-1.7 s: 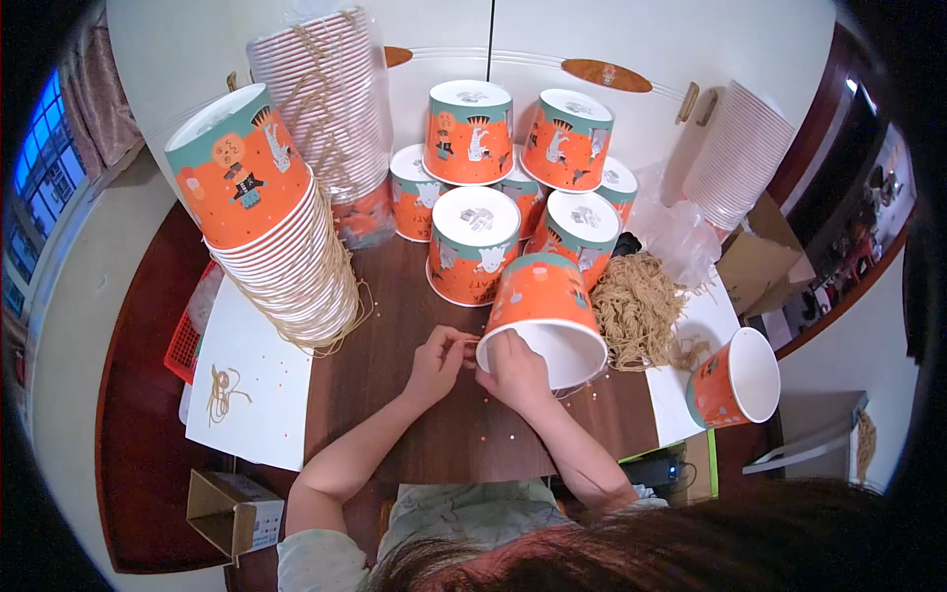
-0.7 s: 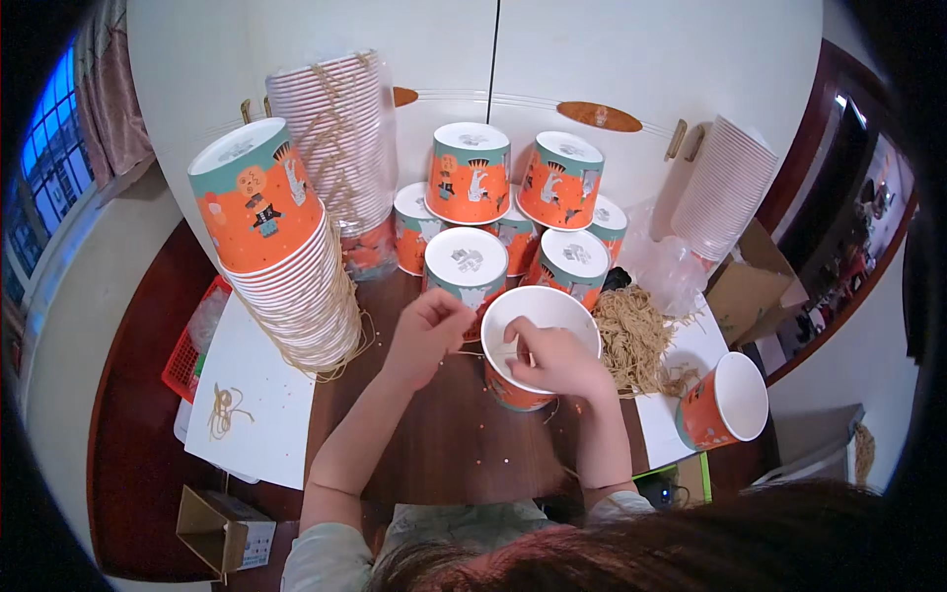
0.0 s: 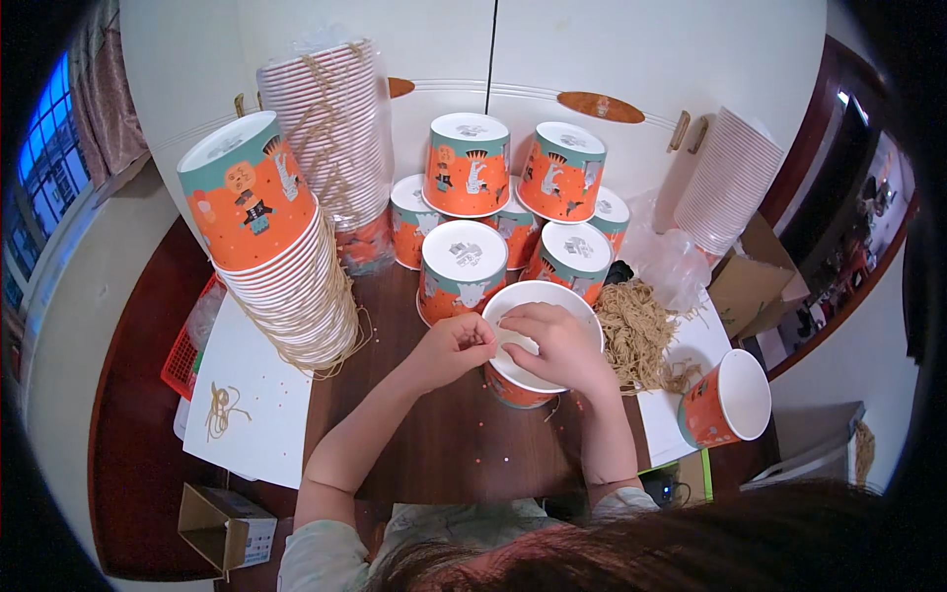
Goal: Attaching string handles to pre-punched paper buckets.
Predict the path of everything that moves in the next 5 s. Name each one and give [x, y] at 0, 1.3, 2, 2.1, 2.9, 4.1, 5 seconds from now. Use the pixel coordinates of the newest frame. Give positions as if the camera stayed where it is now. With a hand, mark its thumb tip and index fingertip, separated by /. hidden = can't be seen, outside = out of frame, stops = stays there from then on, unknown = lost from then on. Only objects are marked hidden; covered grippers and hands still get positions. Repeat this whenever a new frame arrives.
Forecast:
tan twine string: [500, 340] [484, 339] [488, 342] [489, 342] [490, 338] [484, 343] [480, 343]
left hand: [495, 348]/[492, 346] [478, 342]/[469, 334] [479, 336]/[480, 331] [479, 337]/[481, 331] [482, 339]/[482, 334] [482, 352]/[482, 344] [469, 324]/[467, 327]
right hand: [514, 341]/[509, 330] [496, 342]/[503, 324] stops

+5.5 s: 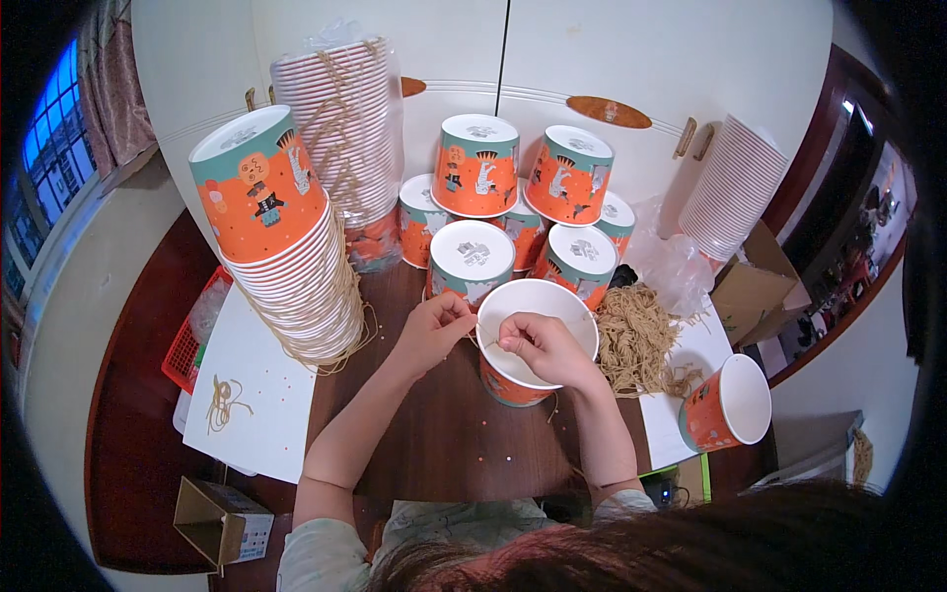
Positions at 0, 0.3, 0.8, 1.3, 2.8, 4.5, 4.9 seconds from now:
orange Halloween paper bucket: [536, 342] [534, 342] [534, 343] [535, 346] [528, 353] [221, 67] [252, 142]
tan twine string: [487, 343] [485, 343] [488, 345] [496, 345] [468, 390] [239, 223] [247, 257]
left hand: [474, 318]/[470, 320] [474, 321]/[468, 322] [476, 327]/[469, 322] [492, 349]/[489, 338] [463, 382]/[469, 385] [189, 171]/[177, 176] [205, 208]/[202, 203]
right hand: [503, 342]/[503, 341] [502, 345]/[504, 344] [503, 352]/[505, 352] [499, 343]/[504, 340] [459, 456]/[461, 432] [273, 280]/[267, 261] [280, 292]/[276, 282]

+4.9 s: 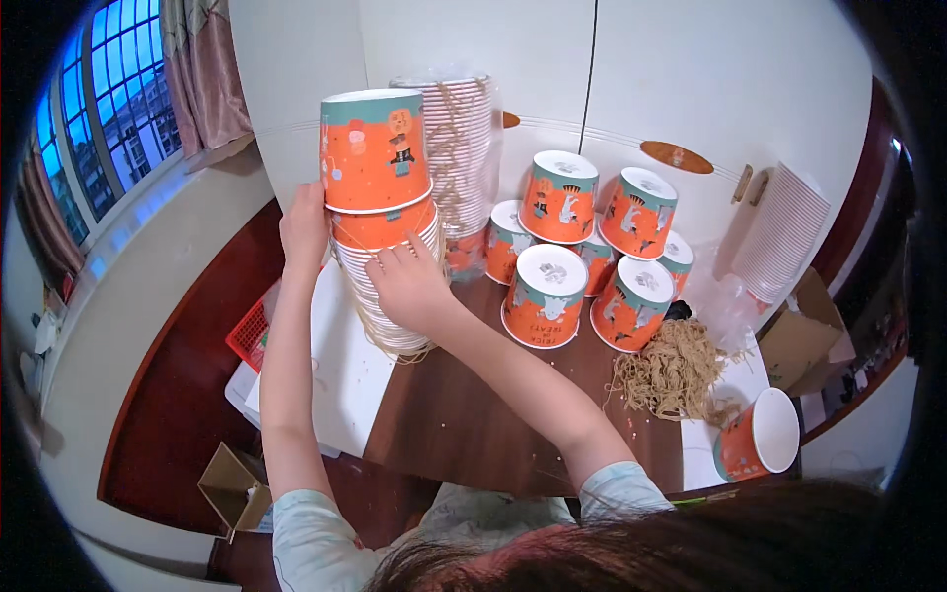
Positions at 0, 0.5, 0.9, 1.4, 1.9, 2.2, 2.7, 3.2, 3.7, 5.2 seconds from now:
orange Halloween paper bucket: [374, 151] [376, 181] stops
orange Halloween paper bucket: [546, 296] [546, 296] [553, 291] [539, 308] [575, 325] [564, 334] [546, 307] [549, 295] [545, 284] [531, 314]
tan twine string: [360, 247] [383, 291] hidden hidden hidden hidden hidden hidden hidden hidden
left hand: [320, 199]/[318, 194] [329, 241]/[323, 235] [391, 230]/[374, 205] [456, 278]/[449, 246] [525, 289]/[529, 275] [514, 294]/[516, 284] [491, 286]/[495, 271] [516, 304]/[512, 288] [557, 356]/[564, 342] [540, 337]/[537, 325]
right hand: [386, 281]/[382, 273] [407, 331]/[404, 319] [514, 311]/[513, 286] [583, 307]/[586, 299] [628, 290]/[621, 295] [619, 293]/[611, 302] [601, 300]/[590, 295] [595, 320]/[599, 277] [598, 323]/[611, 272] [582, 364]/[586, 356]

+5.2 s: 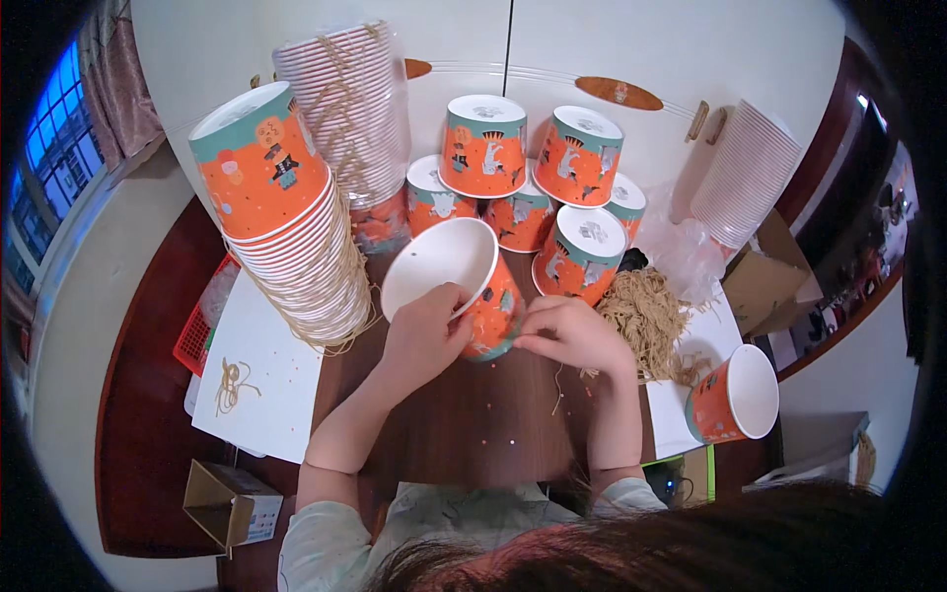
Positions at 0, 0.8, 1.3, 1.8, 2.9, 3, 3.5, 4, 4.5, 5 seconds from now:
orange Halloween paper bucket: [454, 289] [467, 308] [491, 319] [529, 289] [533, 336] stops
tan twine string: [559, 391] [557, 399] [545, 373] [542, 320] [498, 310] [493, 314] [485, 316] [478, 314] [481, 319] [468, 319]
left hand: [468, 315]/[462, 301] [462, 305]/[451, 288] [435, 293]/[433, 284] [466, 320]/[473, 298] [458, 308]/[465, 300] [467, 318]/[475, 309] [470, 327]/[478, 315] [469, 325]/[471, 322] [470, 332]/[471, 324] [447, 321]/[445, 316]
right hand: [523, 341]/[527, 330] [556, 397]/[544, 388] [553, 377]/[554, 371] [521, 316]/[530, 312] [510, 307]/[511, 305] [506, 315]/[509, 313] [500, 319]/[503, 318] [490, 317]/[492, 314] [490, 327]/[493, 323] [492, 333]/[493, 316]

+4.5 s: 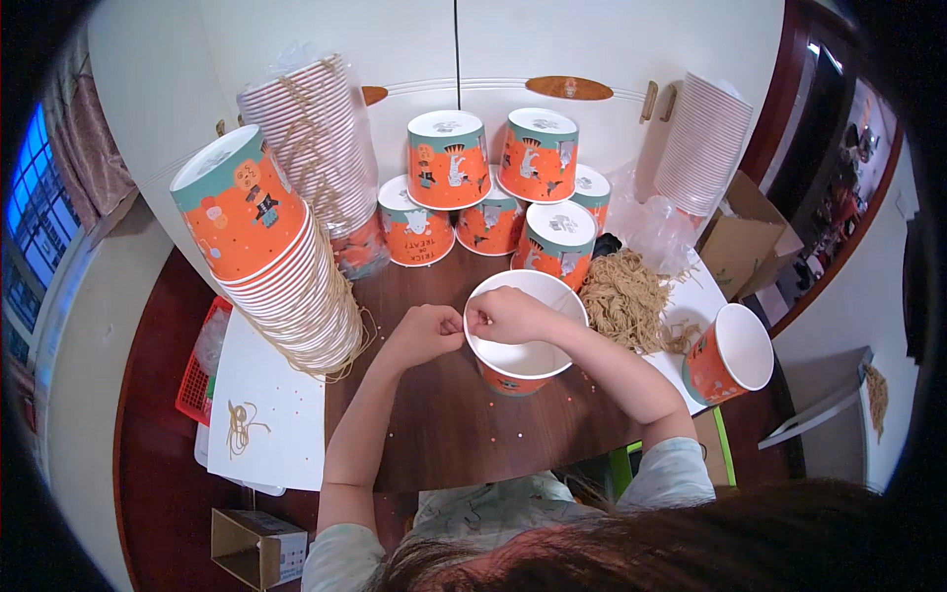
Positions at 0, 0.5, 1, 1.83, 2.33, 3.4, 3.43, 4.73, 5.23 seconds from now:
left hand: [459, 338]/[460, 330] [437, 331]/[434, 326] [432, 301]/[439, 298] [474, 316]/[477, 311] [463, 317]/[461, 309] [454, 328]/[452, 320] [453, 326]/[452, 319] [461, 322]/[460, 311] [462, 317]/[451, 307]
right hand: [477, 329]/[480, 326] [480, 334]/[479, 319] [494, 318]/[490, 301] [488, 321]/[484, 309] [471, 354]/[474, 344] [472, 318]/[475, 296] [472, 318]/[475, 296] [472, 320]/[476, 299] [475, 326]/[475, 305]

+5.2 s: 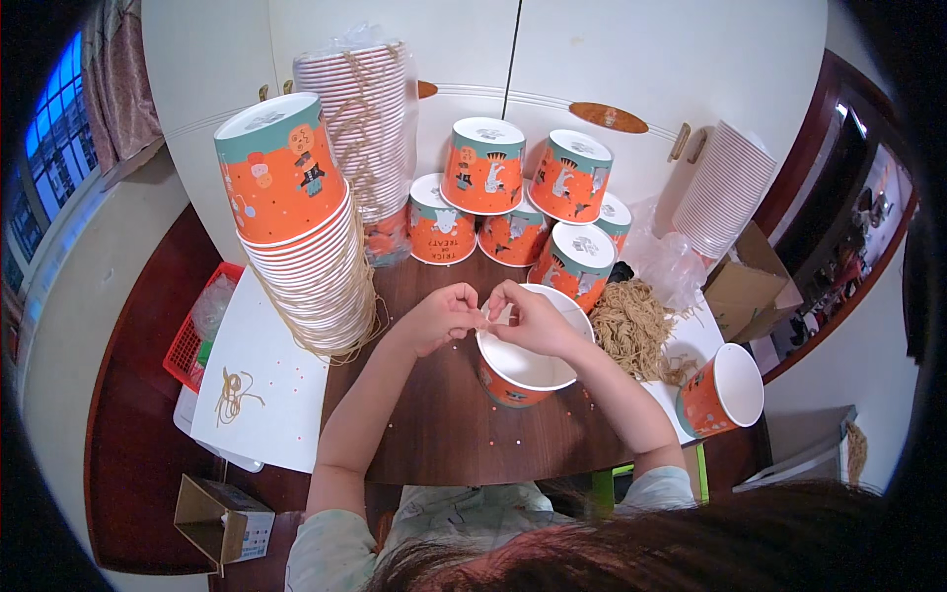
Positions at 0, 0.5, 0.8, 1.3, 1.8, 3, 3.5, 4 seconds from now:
left hand: [482, 319]/[473, 307] [481, 317]/[473, 306] [481, 318]/[475, 306] [485, 332]/[489, 325] [481, 316]/[480, 314] [484, 329]/[484, 326] [482, 323]/[482, 322] [480, 315]/[479, 313]
right hand: [494, 329]/[497, 308] [486, 330]/[488, 315] [489, 330]/[490, 318] [496, 318]/[495, 312] [499, 321]/[496, 321] [505, 329]/[501, 328] [498, 326]/[492, 316] [496, 318]/[494, 321]

